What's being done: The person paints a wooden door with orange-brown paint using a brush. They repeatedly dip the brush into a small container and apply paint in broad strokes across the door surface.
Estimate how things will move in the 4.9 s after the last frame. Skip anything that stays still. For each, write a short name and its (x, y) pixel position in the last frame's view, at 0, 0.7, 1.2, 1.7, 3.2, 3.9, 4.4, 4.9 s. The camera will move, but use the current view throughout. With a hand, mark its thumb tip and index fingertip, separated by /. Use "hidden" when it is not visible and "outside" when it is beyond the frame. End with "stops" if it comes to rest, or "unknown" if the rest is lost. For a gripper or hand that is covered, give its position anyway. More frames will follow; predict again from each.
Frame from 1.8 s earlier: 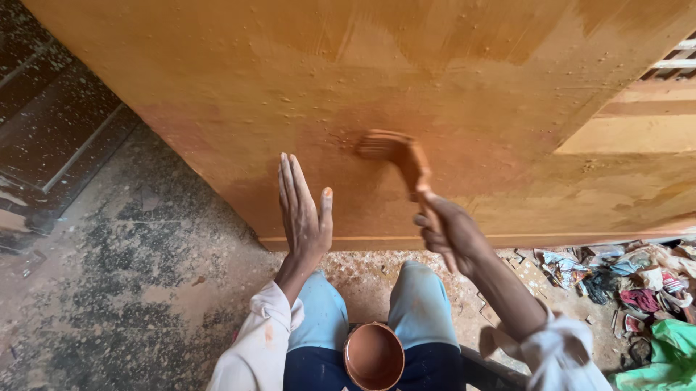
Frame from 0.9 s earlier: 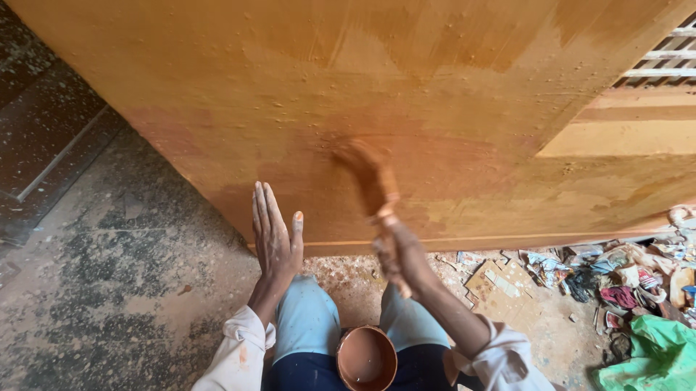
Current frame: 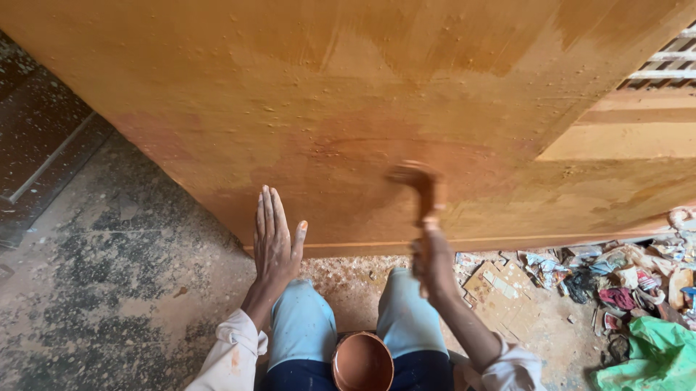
wide paintbrush coated in orange paint: (430, 202) (381, 223) (458, 205) (461, 206) (369, 217) (357, 190) (335, 209) (362, 201)
left hand: (303, 222)/(271, 190) (301, 222)/(269, 191) (301, 222)/(271, 192) (302, 223)/(271, 193) (302, 223)/(271, 192) (299, 222)/(269, 189) (288, 217)/(257, 185) (303, 225)/(275, 191)
right hand: (433, 224)/(415, 232) (406, 244)/(393, 262) (459, 224)/(443, 227) (461, 228)/(443, 228) (383, 242)/(367, 245) (353, 243)/(365, 212) (336, 248)/(345, 223) (359, 247)/(366, 222)

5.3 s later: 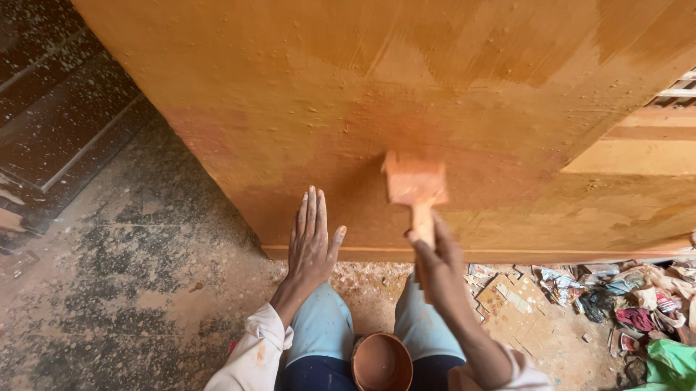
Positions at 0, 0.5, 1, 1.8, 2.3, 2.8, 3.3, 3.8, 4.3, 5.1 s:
wide paintbrush coated in orange paint: (419, 192) (405, 246) (485, 238) (526, 241) (459, 214) (422, 228) (517, 244) (383, 234) (460, 215) (455, 213)
right hand: (418, 242)/(421, 211) (401, 271)/(401, 264) (464, 259)/(466, 242) (501, 246)/(501, 234) (447, 245)/(449, 242) (428, 268)/(422, 253) (493, 246)/(488, 245) (399, 269)/(391, 258) (448, 246)/(445, 237) (461, 257)/(452, 239)

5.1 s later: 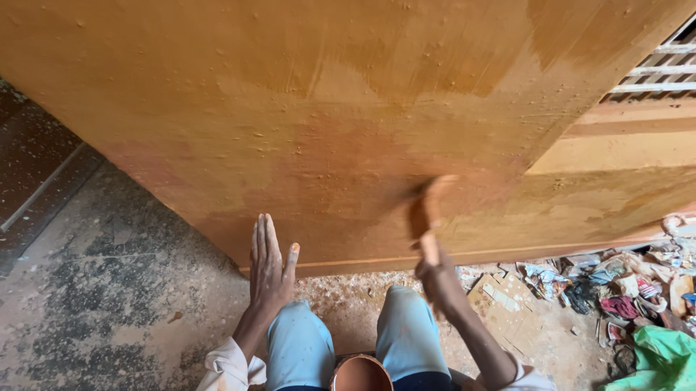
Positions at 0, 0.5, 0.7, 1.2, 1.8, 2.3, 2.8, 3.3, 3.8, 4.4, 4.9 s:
wide paintbrush coated in orange paint: (422, 223) (523, 236) (458, 232) (480, 222) (386, 236) (390, 244) (331, 247) (321, 209) (320, 230) (351, 262) (338, 220)
left hand: (295, 245)/(265, 215) (295, 248)/(265, 216) (298, 249)/(268, 218) (299, 249)/(270, 217) (291, 247)/(264, 218) (343, 281)/(346, 261) (333, 251)/(346, 258) (313, 235)/(334, 234) (315, 244)/(332, 251) (348, 269)/(358, 276) (338, 250)/(355, 243)
right hand: (430, 269)/(421, 250) (499, 253)/(499, 244) (449, 255)/(449, 250) (468, 252)/(465, 244) (398, 280)/(397, 272) (381, 294)/(393, 267) (361, 283)/(369, 260) (377, 267)/(395, 239) (376, 263)/(392, 238) (385, 248)/(402, 221) (378, 283)/(362, 292)

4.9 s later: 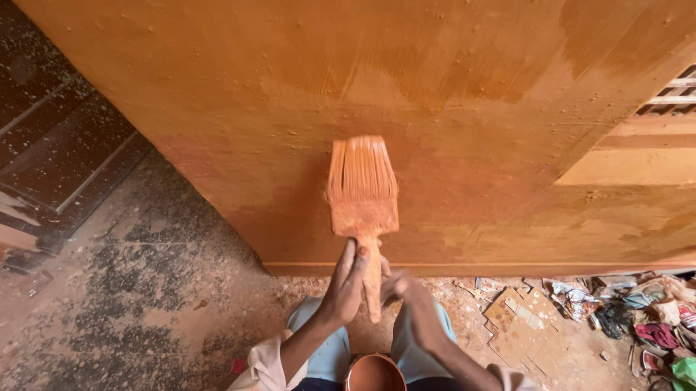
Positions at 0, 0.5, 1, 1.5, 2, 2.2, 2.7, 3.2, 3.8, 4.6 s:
wide paintbrush coated in orange paint: (364, 217) (467, 250) (387, 239) (463, 223) (504, 229) (497, 234) (445, 230) (394, 244) (467, 254) (423, 210)
left hand: (363, 247)/(379, 241) (334, 241)/(324, 215) (305, 232)/(275, 203) (305, 232)/(274, 203) (322, 238)/(298, 210) (324, 240)/(301, 211) (324, 241)/(299, 210) (323, 241)/(297, 211) (326, 239)/(299, 210) (327, 243)/(305, 212)
right hand: (401, 283)/(384, 290) (436, 274)/(441, 273) (401, 269)/(393, 269) (455, 254)/(449, 258) (500, 249)/(484, 249) (495, 245)/(471, 252) (449, 255)/(436, 257) (405, 272)/(395, 272) (475, 264)/(448, 263) (427, 246)/(409, 245)

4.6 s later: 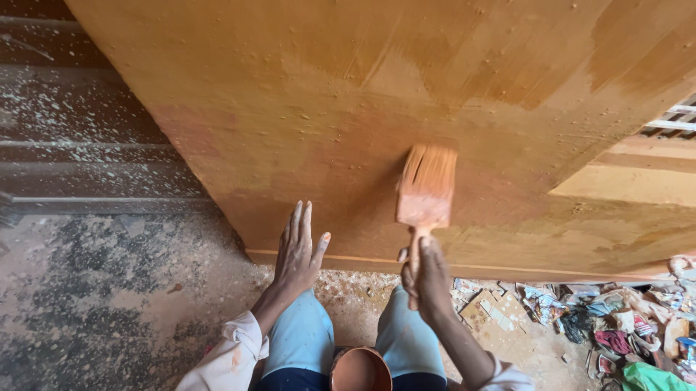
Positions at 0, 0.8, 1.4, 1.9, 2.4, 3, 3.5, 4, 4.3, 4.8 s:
wide paintbrush coated in orange paint: (424, 209) (419, 217) (380, 238) (378, 244) (356, 217) (342, 254) (449, 230) (493, 235) (439, 221) (476, 251)
left hand: (326, 235)/(305, 203) (324, 233)/(300, 201) (325, 233)/(301, 201) (327, 232)/(301, 195) (306, 220)/(278, 185) stops
right hand: (425, 244)/(407, 242) (419, 254)/(404, 245) (389, 263)/(377, 261) (384, 269)/(376, 269) (359, 265)/(353, 239) (356, 296)/(358, 270) (430, 269)/(449, 240) (455, 262)/(489, 248) (425, 271)/(440, 238) (439, 268)/(471, 253)

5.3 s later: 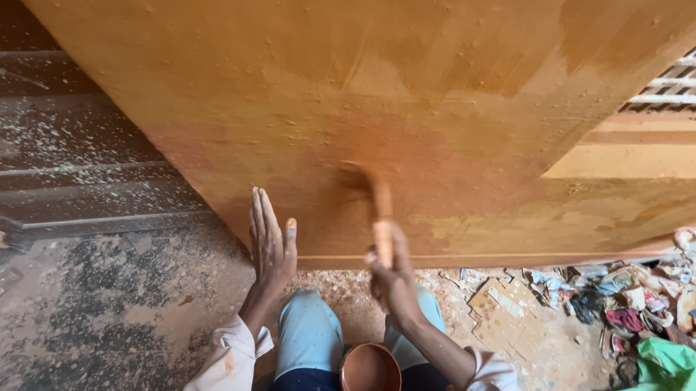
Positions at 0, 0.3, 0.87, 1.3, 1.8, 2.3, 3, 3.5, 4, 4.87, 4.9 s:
wide paintbrush coated in orange paint: (381, 206) (437, 218) (441, 198) (370, 206) (451, 207) (506, 227) (457, 215) (401, 233) (492, 242) (469, 222) (458, 221)
left hand: (292, 218)/(259, 189) (298, 221)/(267, 187) (310, 229)/(280, 194) (311, 226)/(277, 196) (314, 227)/(284, 197) (318, 229)/(289, 197) (319, 232)/(295, 202) (313, 227)/(289, 200) (313, 228)/(290, 200) (346, 243)/(341, 231) (353, 249)/(352, 241)
right hand: (371, 266)/(380, 230) (396, 255)/(429, 227) (396, 246)/(435, 211) (383, 271)/(387, 217) (435, 265)/(454, 222) (465, 262)/(510, 236) (440, 264)/(465, 228) (404, 281)/(407, 242) (455, 263)/(490, 246) (431, 270)/(470, 242) (425, 271)/(463, 241)

